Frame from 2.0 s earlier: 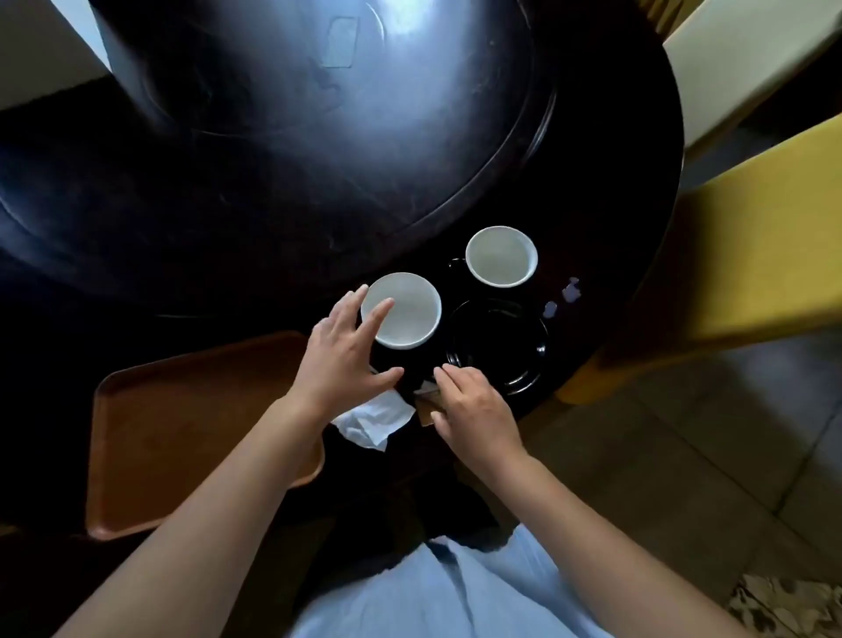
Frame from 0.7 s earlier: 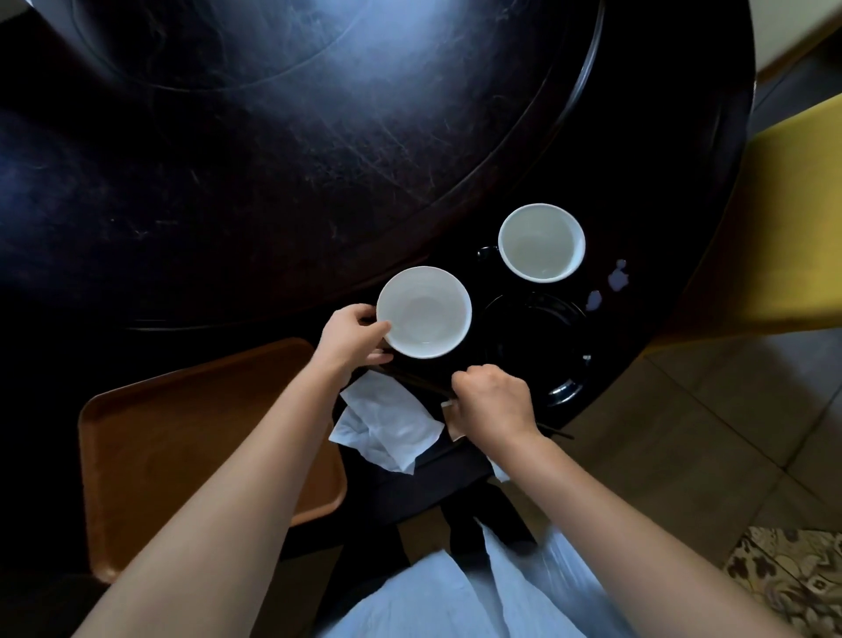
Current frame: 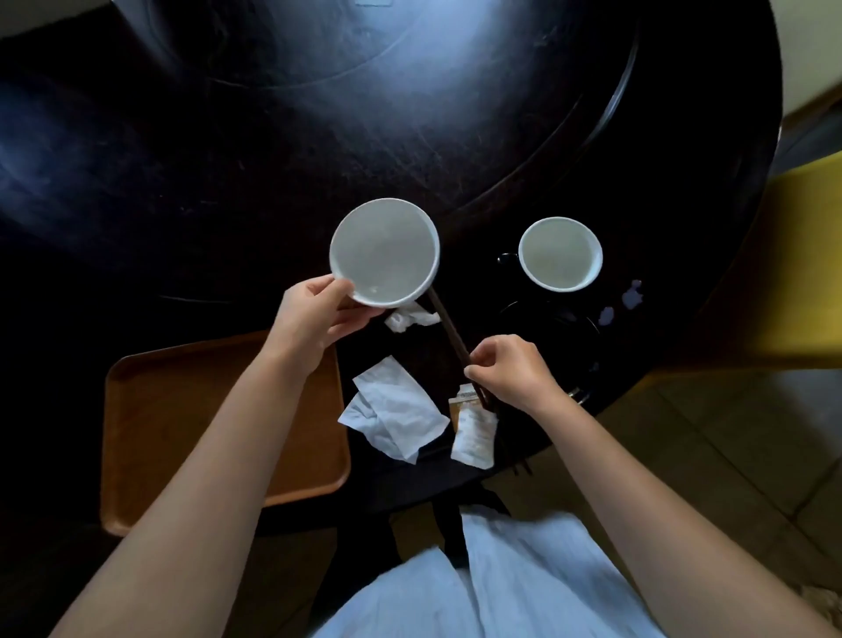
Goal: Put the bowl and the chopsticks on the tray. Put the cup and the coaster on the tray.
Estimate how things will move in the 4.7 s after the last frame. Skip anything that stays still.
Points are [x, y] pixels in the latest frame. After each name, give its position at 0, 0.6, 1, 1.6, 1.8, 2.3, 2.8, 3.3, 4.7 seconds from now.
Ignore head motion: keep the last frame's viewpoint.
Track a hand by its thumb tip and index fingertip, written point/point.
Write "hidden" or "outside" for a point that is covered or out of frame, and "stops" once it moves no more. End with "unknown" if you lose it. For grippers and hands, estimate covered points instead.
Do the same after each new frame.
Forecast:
white bowl: [384, 253] [276, 382] [225, 408] [139, 412] [140, 415] [136, 414] [139, 413] [143, 404] [141, 402]
dark wooden chopsticks: [466, 358] [465, 321] [376, 334] [244, 339] [230, 349] [234, 362] [241, 353] [244, 348] [224, 354]
left hand: [352, 286]/[368, 278] [250, 417]/[256, 405] [202, 446]/[212, 433] [116, 448]/[131, 436] [112, 448]/[125, 436] [104, 459]/[112, 440] [106, 460]/[114, 441] [108, 449]/[116, 433] [510, 374]/[476, 332]
right hand: [466, 366]/[467, 364] [454, 331]/[460, 326] [363, 348]/[359, 338] [239, 355]/[236, 347] [225, 353]/[222, 347] [217, 364]/[213, 357] [250, 366]/[240, 349] [249, 358]/[245, 346] [565, 293]/[582, 242]

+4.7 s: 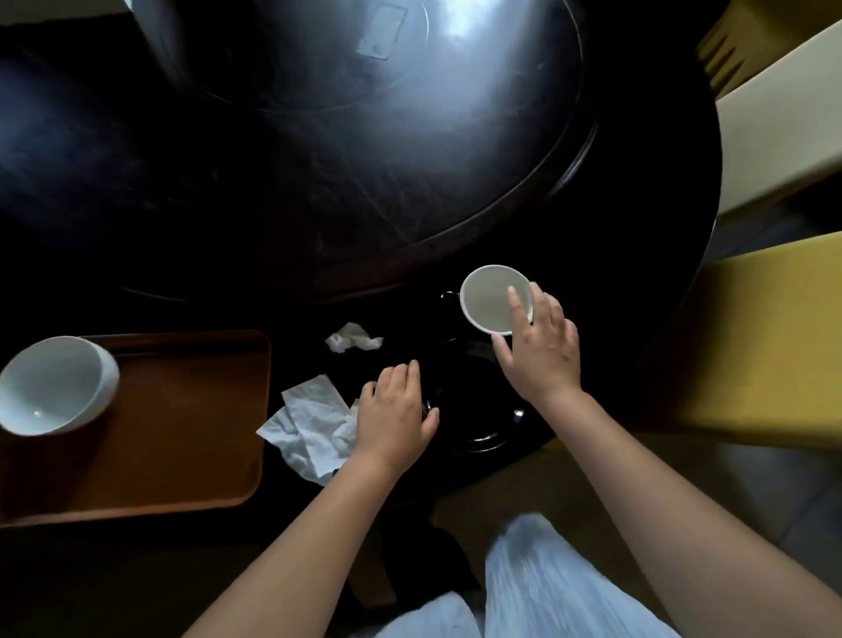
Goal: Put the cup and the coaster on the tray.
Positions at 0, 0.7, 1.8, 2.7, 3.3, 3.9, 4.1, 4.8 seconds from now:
black cup with white interior: [496, 300] [497, 302] [288, 325] [202, 378] [195, 385] [173, 378] stops
black saucer coaster: [475, 397] [474, 397] [204, 400] [191, 402] [191, 394] [186, 392] [186, 393] [194, 391]
left hand: [435, 407]/[412, 363] [418, 401]/[428, 382] [157, 446]/[156, 425] [151, 443]/[153, 436] [150, 433]/[152, 428] [148, 431]/[149, 426] [146, 426]/[149, 422] [136, 475]/[143, 462]
right hand: [498, 336]/[518, 291] [528, 315]/[521, 297] [317, 338]/[310, 310] [229, 382]/[225, 355] [216, 401]/[224, 371] [155, 410]/[193, 337] [153, 425]/[178, 337] [258, 419]/[274, 372]

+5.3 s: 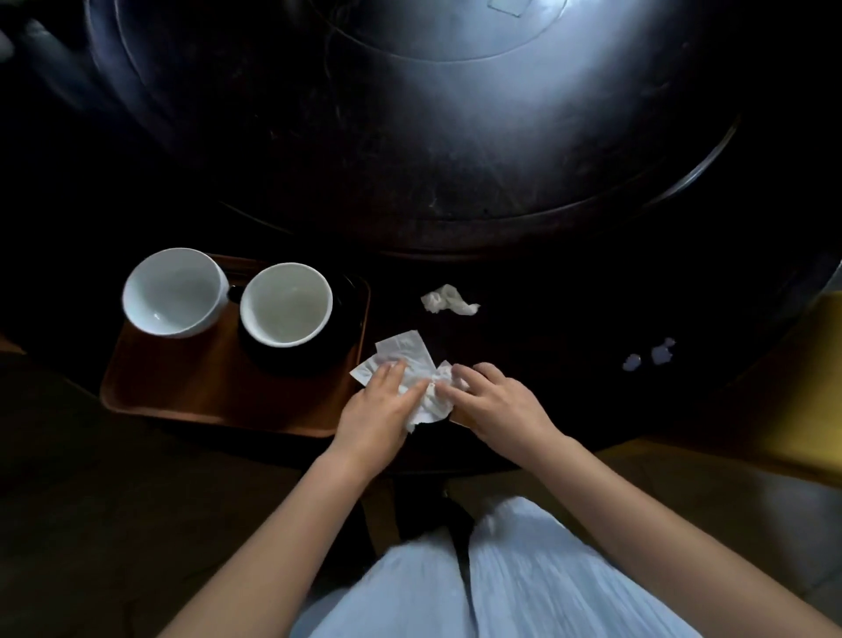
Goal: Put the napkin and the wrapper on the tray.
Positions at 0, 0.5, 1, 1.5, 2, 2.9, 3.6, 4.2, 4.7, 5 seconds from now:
white paper napkin: [401, 370] [404, 368] [399, 373] [399, 379] [409, 381] [255, 397] [225, 385] [202, 377] [199, 388] [181, 391]
brown and white wrapper: [473, 414] [473, 414] [474, 406] [466, 397] [442, 311] [351, 389] [294, 402] [305, 404] stops
small white packet: [443, 385] [447, 398] [485, 386] [460, 391] hidden hidden hidden hidden hidden hidden
small crumpled tissue: [449, 301] [449, 301] [449, 301] [449, 301] [435, 304] [345, 377] [296, 390] [306, 394] stops
left hand: [402, 419]/[426, 370] [402, 406]/[409, 397] [387, 390]/[383, 410] [389, 397]/[387, 410] [396, 405]/[380, 354] [234, 416]/[229, 403] [206, 418]/[192, 364] [182, 449]/[180, 393] [175, 450]/[170, 394] [172, 452]/[170, 399]
right hand: [478, 429]/[447, 389] [476, 419]/[443, 385] [499, 391]/[493, 387] [481, 391]/[478, 372] [457, 310]/[451, 311] [363, 400]/[364, 394] [289, 432]/[297, 408] [232, 425]/[217, 380] [228, 424]/[216, 412] [198, 402]/[194, 400]

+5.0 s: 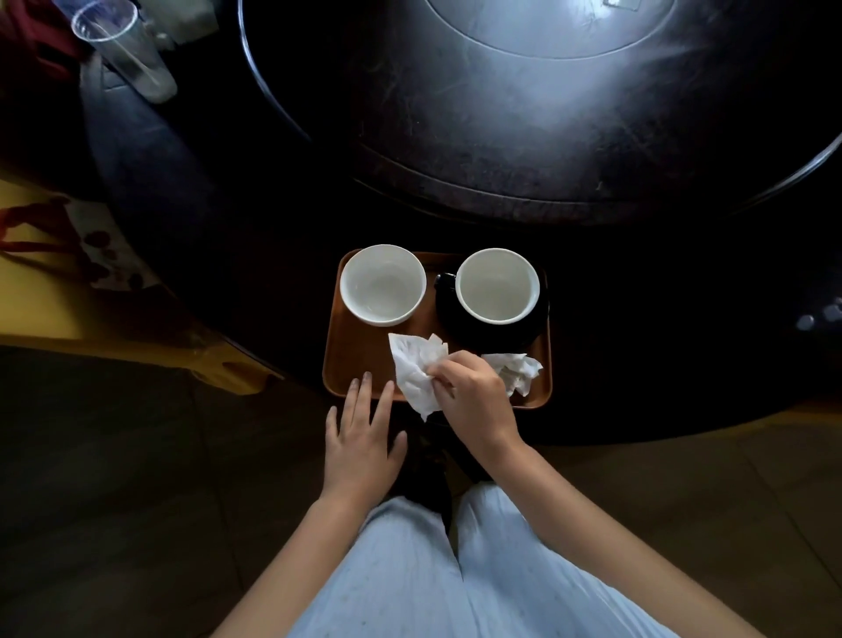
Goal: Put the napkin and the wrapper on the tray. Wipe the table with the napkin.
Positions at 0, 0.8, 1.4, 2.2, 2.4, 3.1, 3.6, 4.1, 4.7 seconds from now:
white paper napkin: [417, 370] [775, 350] outside [778, 318] [776, 317] [797, 316] [797, 316] [771, 316] [738, 309]
left hand: [403, 429]/[388, 381] [639, 381]/[623, 338] [678, 360]/[650, 318] stops
right hand: [434, 378]/[431, 376] [793, 368]/[794, 358] outside [796, 334]/[791, 325] [793, 335]/[790, 329] [828, 315]/[828, 303] [822, 316]/[821, 315] [791, 330]/[786, 319] [773, 319]/[758, 312]

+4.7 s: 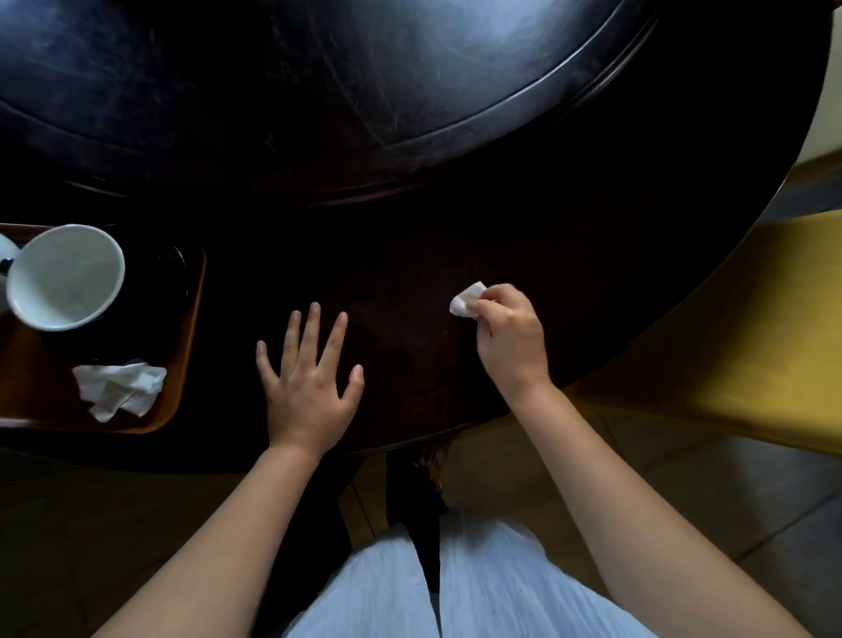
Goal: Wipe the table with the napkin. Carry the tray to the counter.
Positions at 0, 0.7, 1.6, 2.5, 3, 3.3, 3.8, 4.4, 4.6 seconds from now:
white paper napkin: [467, 300] [466, 352] [150, 365] [78, 371] [81, 377] stops
brown tray: [82, 339] [82, 339] [82, 339] [82, 339] [81, 331] [82, 332] [76, 333] [42, 338] [16, 336]
left hand: [358, 367]/[339, 315] [359, 364]/[336, 312] outside outside outside outside outside outside outside
right hand: [483, 316]/[470, 306] [478, 369]/[467, 359] [108, 390]/[89, 379] [22, 400]/[12, 384] [186, 338]/[209, 321] [195, 341]/[199, 327] [196, 341]/[191, 322] [169, 338]/[152, 314] [140, 326]/[118, 302]

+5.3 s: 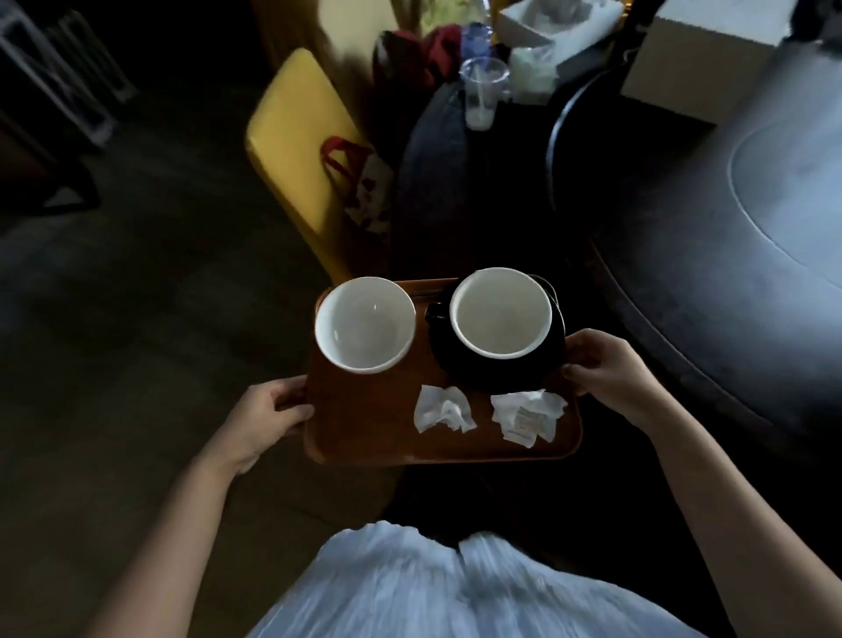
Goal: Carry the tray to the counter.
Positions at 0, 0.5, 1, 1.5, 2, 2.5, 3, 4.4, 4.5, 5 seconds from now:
brown tray: [441, 372] [259, 482] outside outside outside outside hidden hidden hidden hidden
left hand: [313, 409]/[315, 373] outside/[97, 607] outside outside outside unknown
right hand: [564, 371]/[555, 353] [384, 387]/[364, 384] [88, 577]/[60, 582] outside outside outside unknown

